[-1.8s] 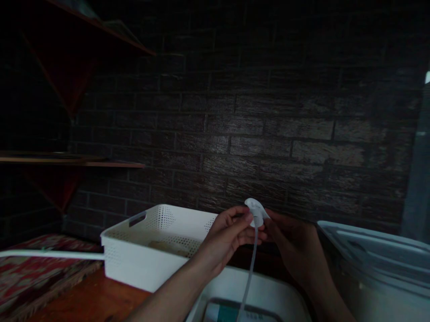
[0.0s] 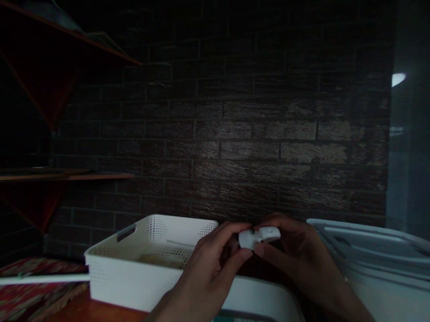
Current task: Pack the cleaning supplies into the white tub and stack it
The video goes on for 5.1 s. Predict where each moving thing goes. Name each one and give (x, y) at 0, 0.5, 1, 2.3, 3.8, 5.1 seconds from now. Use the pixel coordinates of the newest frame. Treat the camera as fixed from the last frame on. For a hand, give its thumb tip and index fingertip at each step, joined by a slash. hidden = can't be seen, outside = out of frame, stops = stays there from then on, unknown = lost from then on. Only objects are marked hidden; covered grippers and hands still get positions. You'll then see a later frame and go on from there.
white spray trigger head with dip tube: (257, 237) (258, 236) (256, 233) (254, 230) (283, 220) (319, 210)
left hand: (247, 248)/(251, 226) (239, 248)/(253, 222) (237, 246)/(250, 219) (231, 236)/(244, 224) (239, 242)/(254, 227) (258, 269)/(266, 273)
right hand: (257, 247)/(255, 236) (261, 246)/(255, 230) (267, 244)/(260, 222) (265, 242)/(260, 229) (278, 214)/(274, 233) (302, 210)/(307, 205)

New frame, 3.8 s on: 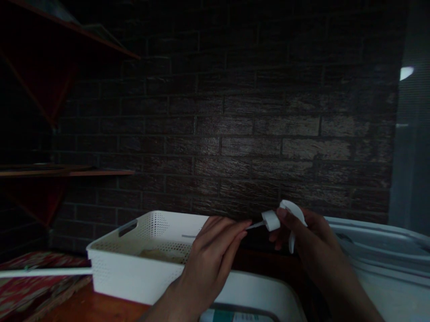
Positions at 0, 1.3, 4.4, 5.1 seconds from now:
white spray trigger head with dip tube: (285, 216) (323, 205) outside outside
left hand: (239, 238)/(255, 223) (258, 265)/(266, 269) (235, 311)/(248, 303) outside/(208, 284)
right hand: (279, 211)/(275, 229) (305, 207)/(309, 201) outside outside/(297, 312)

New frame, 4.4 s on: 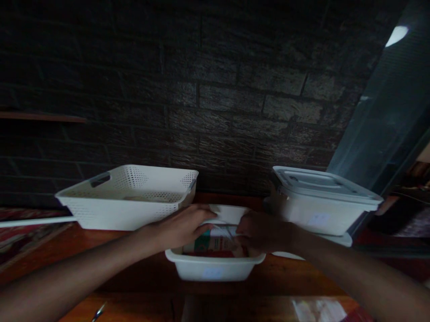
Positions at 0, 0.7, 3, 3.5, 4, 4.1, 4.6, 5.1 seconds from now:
clear foam soap pump bottle: hidden hidden hidden hidden (132, 161) (158, 167) (216, 164) (225, 163)
left hand: (209, 224)/(219, 220) (180, 241)/(188, 212) unknown
right hand: (238, 241)/(243, 243) (257, 245)/(251, 221) unknown

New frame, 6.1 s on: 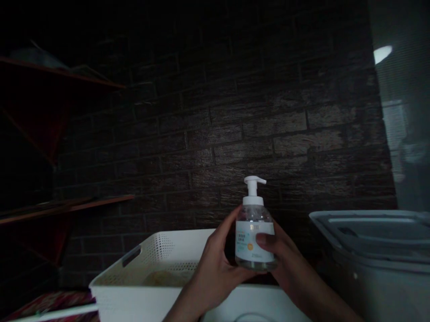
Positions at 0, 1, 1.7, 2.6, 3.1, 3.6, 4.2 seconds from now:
clear foam soap pump bottle: (255, 233) (246, 234) (242, 236) (242, 239) stops
left hand: (264, 267)/(244, 209) (238, 254)/(224, 210) (245, 269)/(221, 210) (243, 272)/(221, 211) unknown
right hand: (256, 230)/(248, 215) (259, 230)/(258, 202) (251, 280)/(257, 208) (254, 273)/(258, 211) (251, 258)/(259, 202) (253, 276)/(259, 206) (253, 274)/(259, 207)

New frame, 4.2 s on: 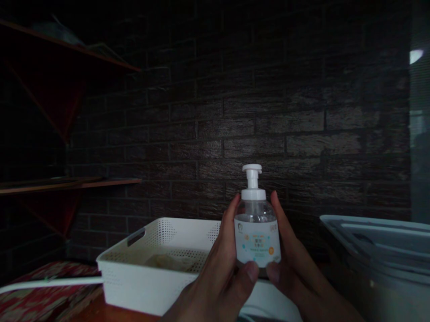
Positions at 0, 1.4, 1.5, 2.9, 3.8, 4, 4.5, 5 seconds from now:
clear foam soap pump bottle: (257, 232) (256, 232) (256, 233) (254, 227) (255, 224) (249, 221) stops
left hand: (258, 267)/(235, 202) (254, 259)/(235, 201) (259, 267)/(236, 202) (244, 249)/(235, 203) (256, 252)/(242, 199) (249, 243)/(244, 197) (249, 235)/(246, 200) (249, 232)/(247, 206)
right hand: (270, 267)/(275, 201) (268, 259)/(274, 206) (268, 261)/(276, 206) (258, 264)/(272, 205) (250, 271)/(270, 196) (266, 256)/(274, 203) (259, 262)/(270, 204) (252, 259)/(260, 205)

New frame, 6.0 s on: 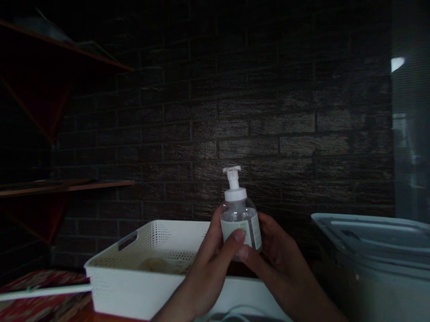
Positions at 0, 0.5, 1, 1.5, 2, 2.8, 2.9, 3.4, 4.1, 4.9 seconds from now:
clear foam soap pump bottle: (240, 223) (239, 222) (238, 223) (238, 222) (238, 223) (237, 220) (238, 221) (240, 222) (241, 218) (246, 241)
left hand: (237, 229)/(230, 204) (236, 226)/(229, 200) (229, 224)/(226, 201) (235, 229)/(224, 201) (246, 229)/(234, 204) (243, 224)/(235, 207) (241, 223)/(234, 205) (238, 226)/(235, 206) (246, 224)/(242, 209) (263, 257)/(257, 225)
right hand: (244, 248)/(241, 217) (241, 249)/(236, 218) (243, 251)/(240, 215) (244, 254)/(238, 213) (239, 256)/(245, 212) (239, 251)/(242, 215) (240, 250)/(241, 215) (240, 252)/(238, 222) (244, 251)/(243, 223) (253, 255)/(245, 223)

